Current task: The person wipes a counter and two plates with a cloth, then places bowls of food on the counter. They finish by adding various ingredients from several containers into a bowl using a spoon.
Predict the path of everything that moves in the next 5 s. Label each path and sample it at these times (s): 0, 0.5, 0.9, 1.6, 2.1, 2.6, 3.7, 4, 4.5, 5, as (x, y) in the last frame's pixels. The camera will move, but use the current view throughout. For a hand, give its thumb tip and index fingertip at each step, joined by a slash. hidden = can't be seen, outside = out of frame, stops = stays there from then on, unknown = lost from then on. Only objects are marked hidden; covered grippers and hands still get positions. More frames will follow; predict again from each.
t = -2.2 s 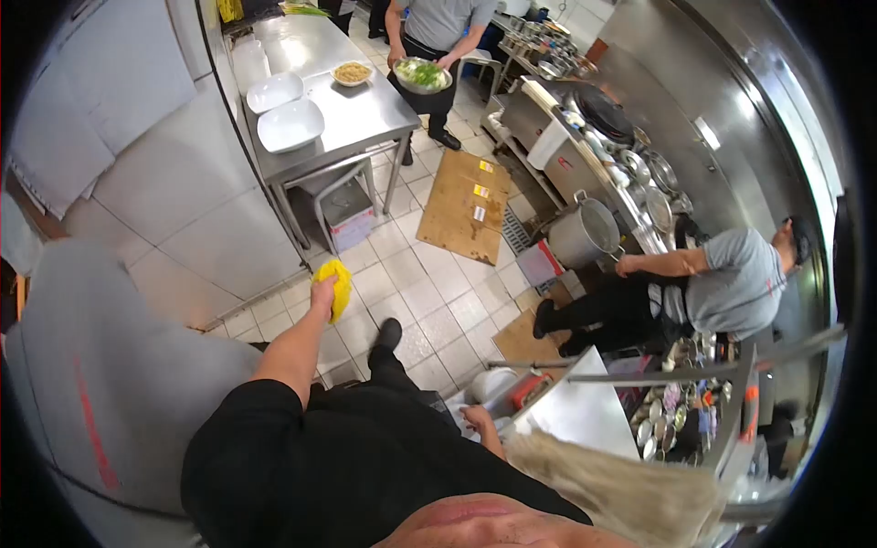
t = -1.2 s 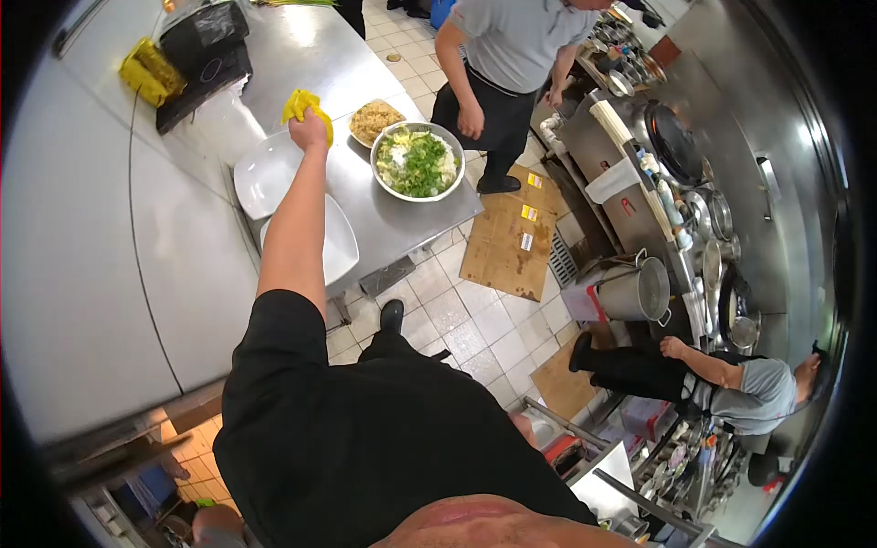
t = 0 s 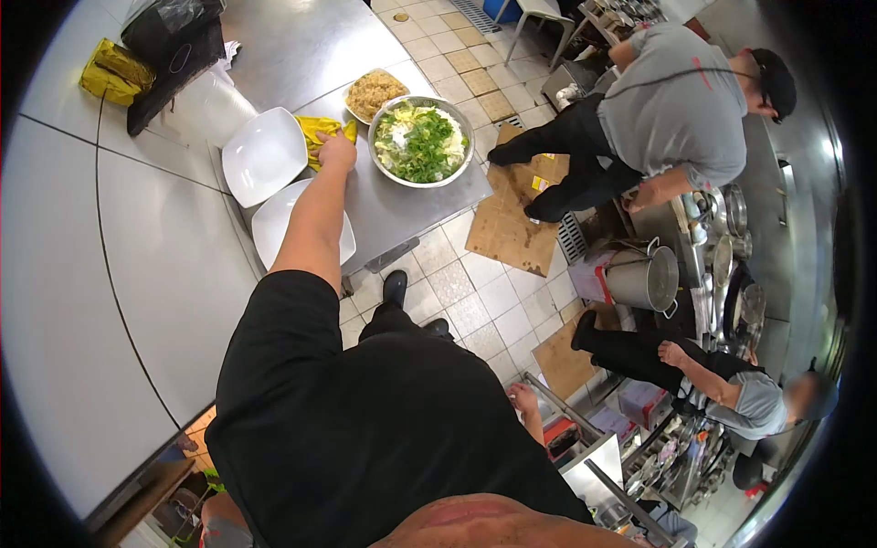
yellow cloth: (322, 136) (332, 154) (352, 177) (391, 232) (492, 347) (507, 491) (532, 535) (537, 542) outside outside
left hand: (343, 144)/(336, 128) (362, 169)/(355, 150) (383, 201)/(379, 173) (400, 244)/(405, 230) (497, 352)/(505, 353) (512, 493)/(515, 500) (521, 545)/(537, 541) outside outside outside
right hand: (512, 386)/(510, 384) (513, 396)/(510, 393) (516, 395)/(512, 392) (492, 434)/(487, 436) (446, 468)/(438, 465) (415, 496)/(409, 491) (480, 542)/(478, 537) (458, 547)/(455, 543) outside outside

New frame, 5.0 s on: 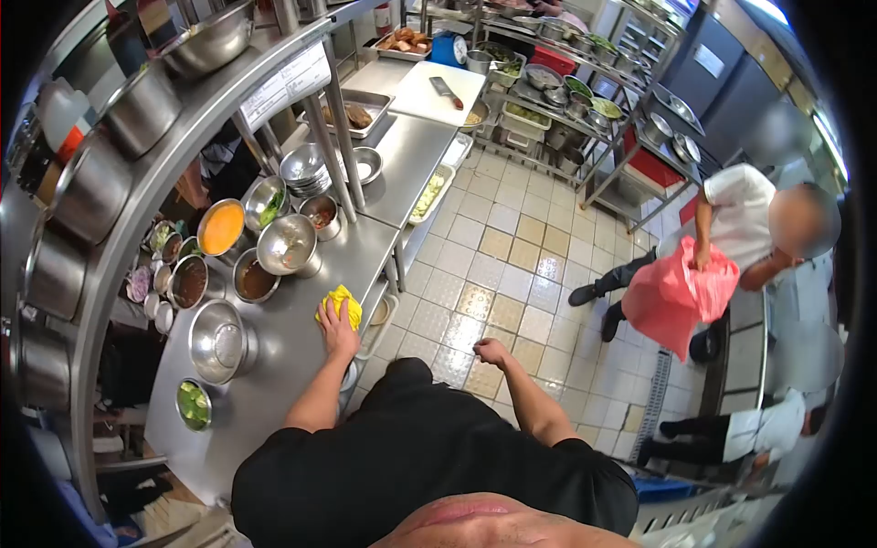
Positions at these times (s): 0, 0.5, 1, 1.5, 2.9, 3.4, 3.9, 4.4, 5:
yellow cloth: (340, 307) (394, 211) (439, 141) (409, 125) stops
left hand: (355, 330)/(345, 301) (404, 220)/(400, 197) (446, 143)/(447, 131) (429, 123)/(415, 115) (426, 280)/(435, 278) (481, 301)/(483, 276) (552, 211)/(541, 202) (537, 181)/(540, 187) (532, 191)/(527, 194)
right hand: (473, 348)/(474, 349) (497, 268)/(498, 272) (523, 225)/(522, 228) (516, 131)/(512, 132) (422, 56)/(407, 69) (426, 56)/(418, 68) (407, 76)/(399, 80) (420, 81)/(413, 82) (419, 83)/(412, 83)

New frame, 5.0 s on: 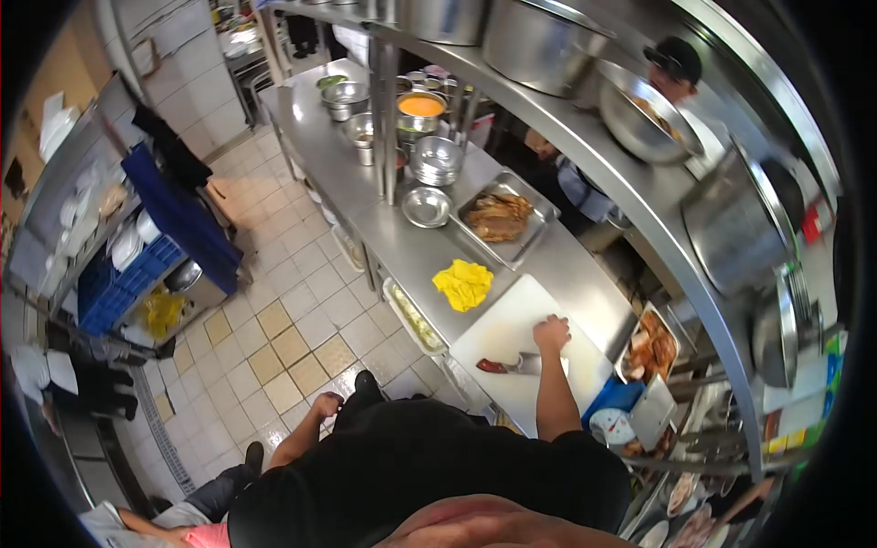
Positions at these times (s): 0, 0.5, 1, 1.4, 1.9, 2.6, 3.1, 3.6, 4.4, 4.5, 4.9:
translucent plastic drawer: hidden hidden hidden hidden hidden hidden hidden (158, 68) (173, 66) (176, 64) (165, 62)
left hand: (342, 407)/(345, 405) (299, 373)/(302, 371) (240, 301)/(249, 294) (224, 247)/(227, 249) (220, 149)/(225, 150) (175, 164)/(175, 166) (146, 173)/(146, 177) (145, 101)/(146, 103) (181, 69)/(182, 69) (184, 68)/(185, 68) (172, 72)/(172, 72)
right hand: (544, 325)/(549, 320) (480, 290)/(491, 283) (335, 233)/(331, 234) (273, 134)/(271, 137) (254, 98)/(252, 101) (202, 82)/(200, 84) (166, 82)/(171, 86) (175, 90)/(178, 90) (149, 115)/(150, 118) (142, 114)/(143, 117) (166, 70)/(169, 68)

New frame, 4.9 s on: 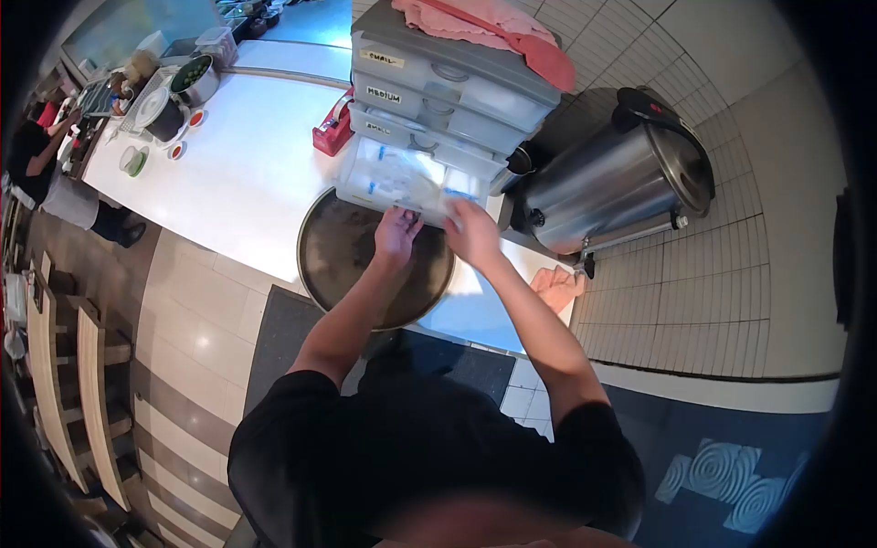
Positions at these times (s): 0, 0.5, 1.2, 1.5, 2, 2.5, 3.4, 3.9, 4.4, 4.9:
translucent plastic drawer: (408, 185) (407, 167) (552, 260) hidden hidden hidden hidden hidden hidden hidden
clear plastic glove: (422, 192) (469, 181) (556, 416) (599, 420) (689, 317) (741, 268) (760, 266) (758, 266) (755, 293) (755, 319)
left hand: (399, 207)/(402, 207) (398, 179)/(404, 182) (569, 401)/(573, 391) (598, 414)/(606, 404) (696, 310)/(695, 305) (747, 266)/(746, 263) (766, 257)/(771, 254) (764, 259)/(766, 253) (757, 285)/(755, 284) (760, 320)/(758, 324)
right hand: (449, 226)/(452, 212) (484, 187)/(476, 184) (569, 415)/(557, 414) (612, 433)/(612, 431) (724, 339)/(730, 341) (768, 305)/(765, 316) (766, 287)/(772, 285) (763, 292)/(767, 301) (754, 319)/(754, 323) (753, 321)/(753, 327)

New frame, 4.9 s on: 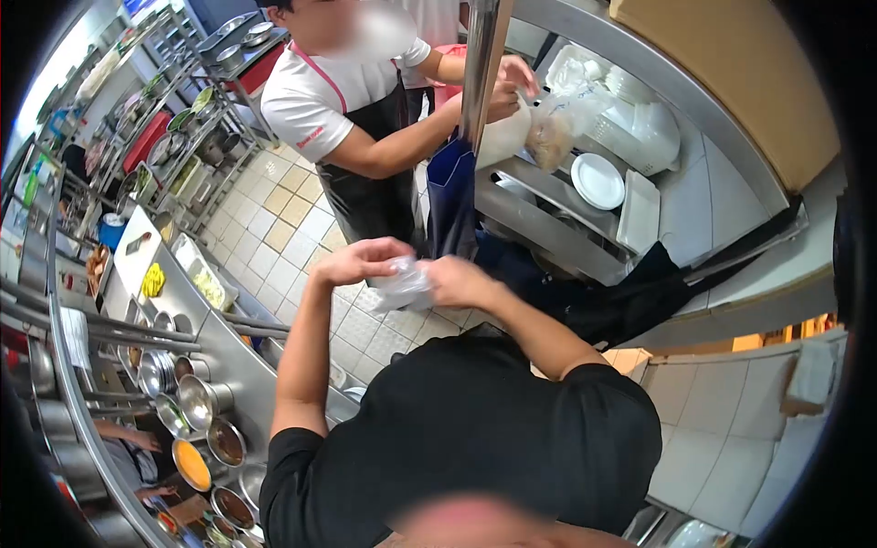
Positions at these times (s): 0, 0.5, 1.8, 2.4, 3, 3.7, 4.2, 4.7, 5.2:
clear plastic glove: (403, 285) (531, 112) (166, 280) stops
left hand: (388, 269)/(400, 259) (396, 360)/(396, 360) (472, 513)/(473, 509) (559, 522)/(563, 518) outside outside (540, 528)/(533, 528) (610, 440)/(608, 438) (585, 480)/(580, 478)
right hand: (431, 288)/(423, 262) (555, 112)/(563, 95) (443, 408)/(450, 405) (358, 531)/(349, 522) (393, 499)/(395, 501) (401, 503)/(400, 503) outside outside (401, 547)/outside

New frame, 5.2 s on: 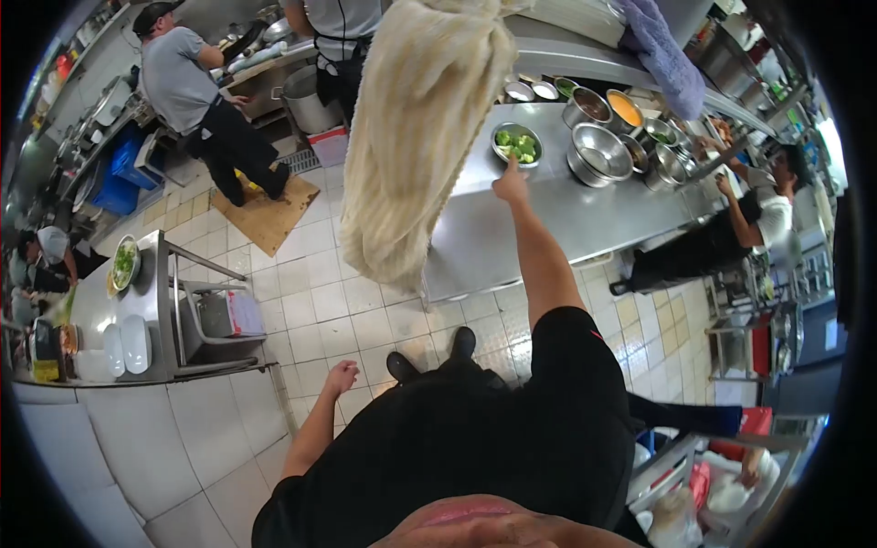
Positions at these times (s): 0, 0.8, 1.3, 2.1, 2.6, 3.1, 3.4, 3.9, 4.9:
steel bowl of broccoli: (517, 144) (501, 185) (503, 214) (503, 214) (503, 214) (503, 214) (503, 214) (503, 214) hidden
steel colander bowl: (600, 152) (600, 152) (600, 152) (600, 152) (600, 152) (602, 152) (637, 160) (615, 143) hidden
small shallow steel bowl: hidden hidden hidden (694, 173) (702, 175) (695, 220) (648, 202) (668, 212) (737, 360)
fried tofu pieces: hidden hidden hidden (592, 159) (592, 159) (596, 158) (628, 156) (649, 214) (728, 359)
left hand: (353, 369)/(354, 366) (393, 334)/(390, 334) (421, 316)/(418, 318) (599, 208)/(596, 215) (605, 180)/(595, 187) (595, 163)/(590, 159) (627, 155)/(626, 152) (609, 152)/(606, 150) (700, 293)/(696, 294)
right hand: (499, 182)/(514, 159) (515, 201)/(518, 200) (558, 252)/(555, 249) (696, 192)/(695, 200) (702, 179)/(701, 183) (703, 231)/(702, 231) (659, 206)/(654, 205) (680, 221)/(675, 219) (738, 371)/(735, 374)

